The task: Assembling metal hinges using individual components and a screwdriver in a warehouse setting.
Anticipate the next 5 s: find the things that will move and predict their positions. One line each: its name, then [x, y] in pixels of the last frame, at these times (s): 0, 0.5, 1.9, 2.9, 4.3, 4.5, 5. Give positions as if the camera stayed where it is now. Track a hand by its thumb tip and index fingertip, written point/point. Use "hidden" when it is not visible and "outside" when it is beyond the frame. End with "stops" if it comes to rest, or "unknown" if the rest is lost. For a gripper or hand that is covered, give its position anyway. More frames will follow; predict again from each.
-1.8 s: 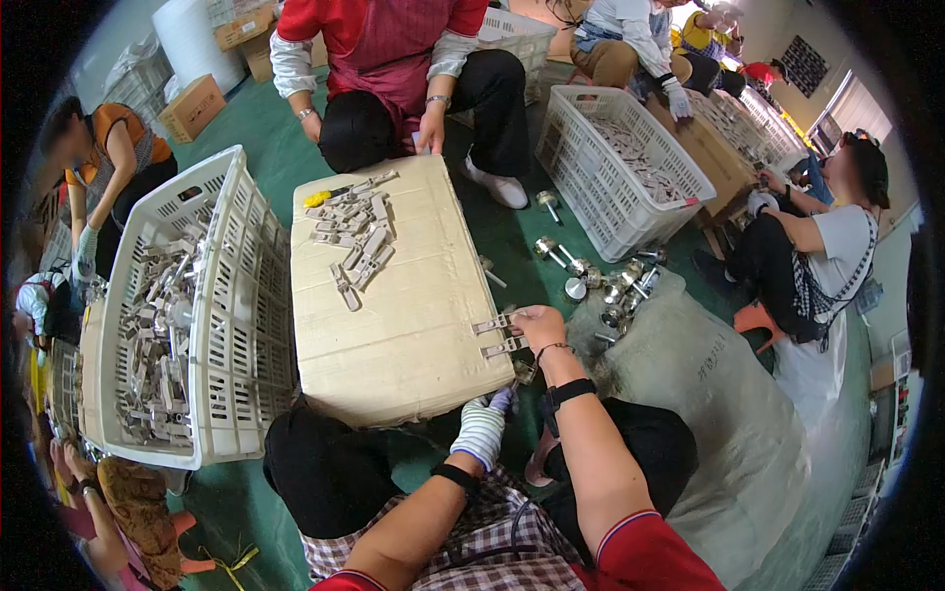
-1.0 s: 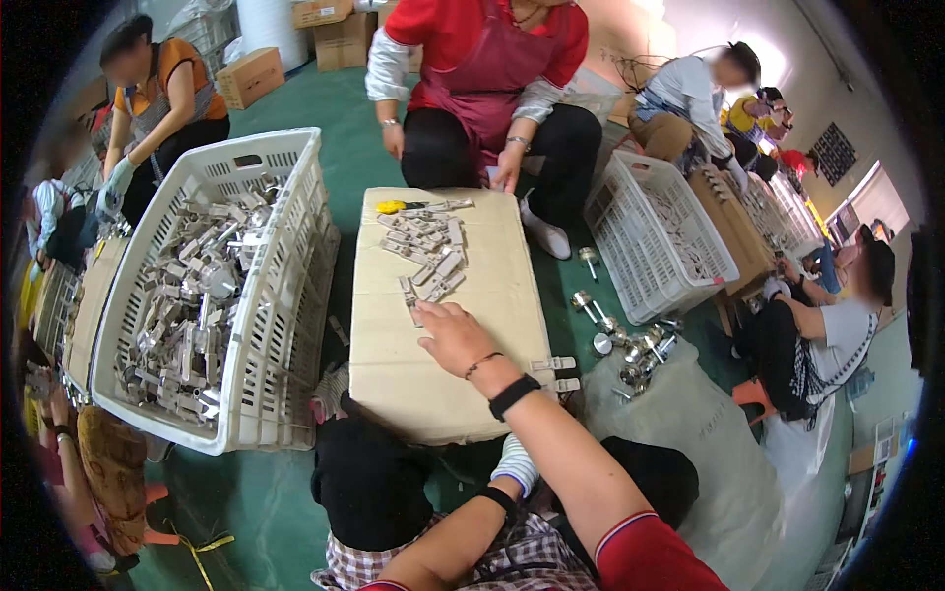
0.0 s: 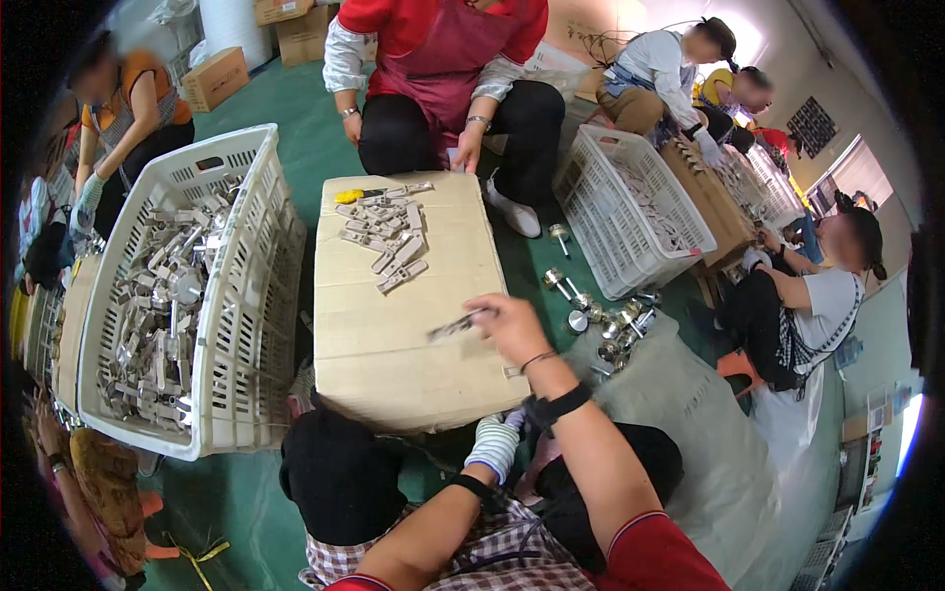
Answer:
flat metal hinge piece: [458, 325] [509, 323] stops
flat metal hinge piece: [403, 276] [403, 276] [403, 276] [407, 323] [507, 295] stops
right hand: [475, 319]/[471, 306] [523, 318]/[524, 314] [518, 320]/[520, 315] [437, 317]/[433, 303] [526, 286]/[522, 287] stops

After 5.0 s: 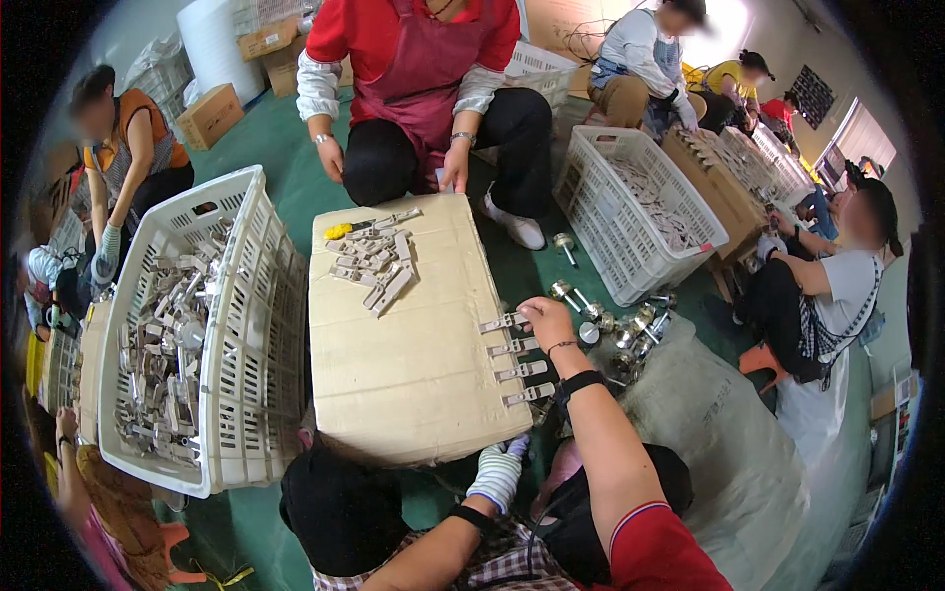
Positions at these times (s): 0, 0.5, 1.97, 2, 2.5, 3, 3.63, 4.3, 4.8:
flat metal hinge piece: [393, 291] [393, 291] [492, 291] [499, 291] [496, 300] stops
right hand: [523, 308]/[520, 308] [518, 315]/[516, 315] [518, 285]/[515, 281] [524, 285]/[521, 282] [513, 292]/[511, 291] [516, 291]/[513, 291] [513, 295]/[511, 296] [513, 291]/[513, 284] [414, 275]/[405, 263]

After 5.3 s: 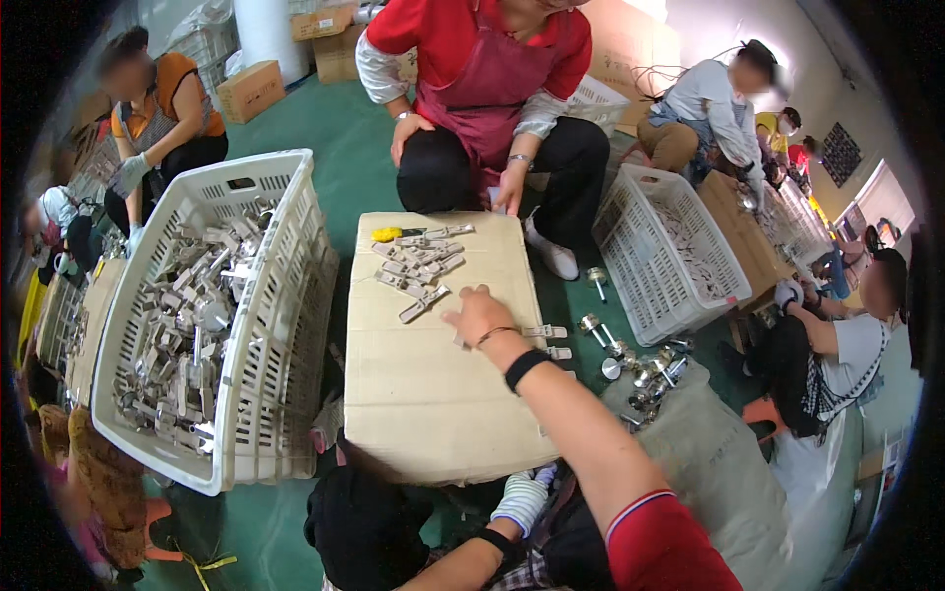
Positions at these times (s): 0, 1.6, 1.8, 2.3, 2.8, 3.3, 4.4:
flat metal hinge piece: [461, 334] [531, 308] stops
left hand: [550, 465]/[548, 457] [545, 468]/[540, 461] [545, 468]/[540, 461] [543, 469]/[538, 462] [545, 469]/[539, 460] [540, 466]/[534, 457] [521, 466]/[521, 467]
right hand: [450, 316]/[465, 302] [541, 300]/[545, 298] [541, 301]/[544, 299] [540, 306]/[543, 304] [539, 309]/[541, 309] [553, 292]/[556, 285] [569, 408]/[570, 395]

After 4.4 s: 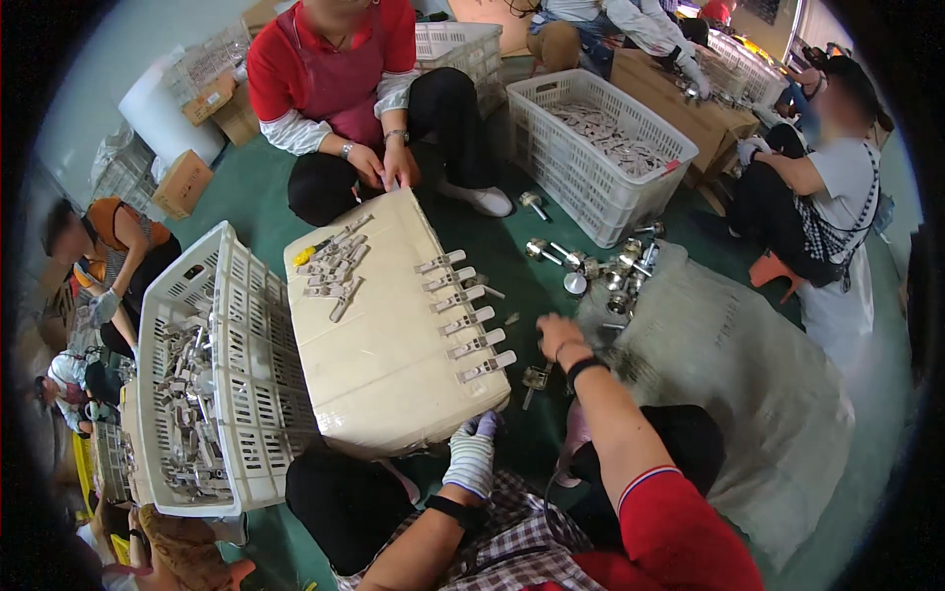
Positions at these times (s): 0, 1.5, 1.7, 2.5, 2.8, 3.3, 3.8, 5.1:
round metal head with rod: hidden [553, 343] [584, 279] [497, 359] [493, 387] [485, 390] stops
left hand: [489, 413]/[495, 413] [495, 404]/[499, 399] [499, 401]/[505, 400] [504, 401]/[508, 394] [507, 401]/[512, 398] [510, 403]/[515, 400] stops
right hand: [541, 339]/[539, 325] [564, 343]/[564, 327] [590, 300]/[596, 265] [519, 383]/[495, 335] [516, 400]/[484, 365] [509, 398]/[474, 368] stops

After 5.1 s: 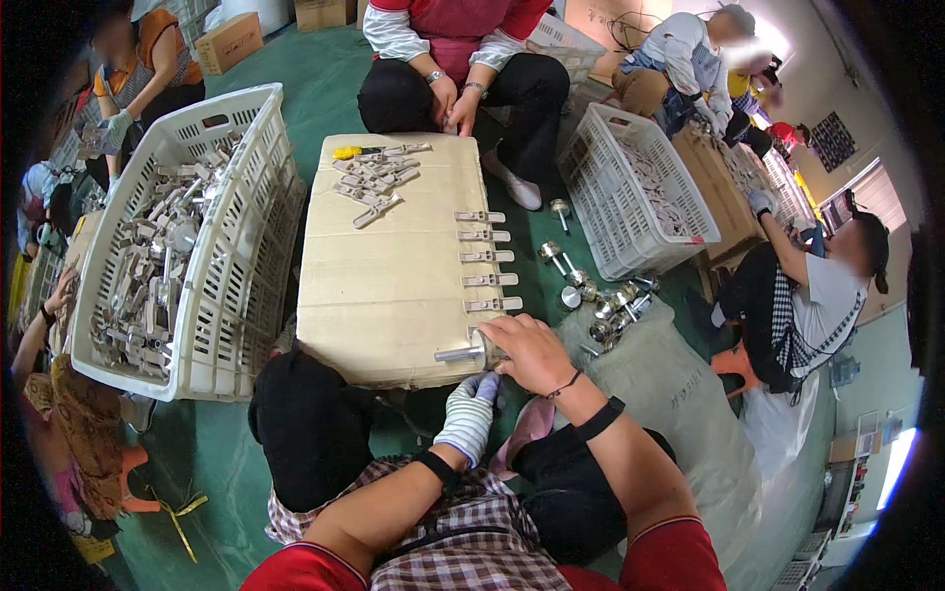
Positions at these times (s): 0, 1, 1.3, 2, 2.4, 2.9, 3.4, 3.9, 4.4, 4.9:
round metal head with rod: [484, 350] [480, 348] [480, 348] [480, 348] [481, 338] [481, 327] [477, 319] [474, 320] [474, 309] [478, 296]
left hand: [496, 374]/[502, 380] [494, 395]/[492, 383] [495, 387]/[493, 375] [456, 362]/[453, 346] [466, 354]/[456, 347] [464, 332]/[452, 336] [455, 323]/[448, 331] [462, 317]/[444, 327] [460, 326]/[443, 310] [472, 331]/[457, 297]
right hand: [504, 368]/[486, 325] [497, 365]/[479, 322] [510, 358]/[481, 322] [490, 370]/[477, 323] [489, 361]/[477, 315] [485, 334]/[482, 309] [483, 341]/[484, 290] [491, 335]/[481, 291] [490, 330]/[483, 289] [490, 323]/[483, 275]

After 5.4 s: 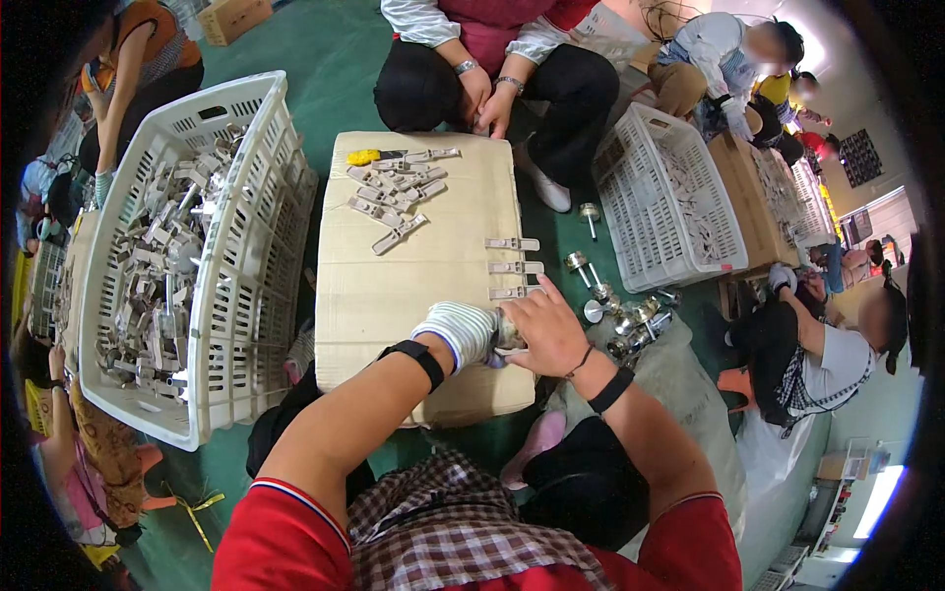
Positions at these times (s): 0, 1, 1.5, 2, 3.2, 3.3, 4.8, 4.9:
round metal head with rod: [505, 329] [505, 322] [508, 301] [515, 296] [503, 267] [503, 266] [501, 231] [499, 226]
left hand: [493, 353]/[486, 330] [487, 359]/[468, 320] [497, 352]/[470, 311] [515, 341]/[482, 309] [490, 317]/[461, 277] [490, 316]/[461, 275] [509, 266]/[488, 238] [504, 263]/[485, 236]
right hand: [513, 356]/[506, 304] [510, 350]/[504, 299] [514, 333]/[505, 289] [516, 323]/[506, 277] [509, 291]/[498, 251] [508, 289]/[497, 251] [513, 251]/[501, 214] [511, 246]/[500, 212]

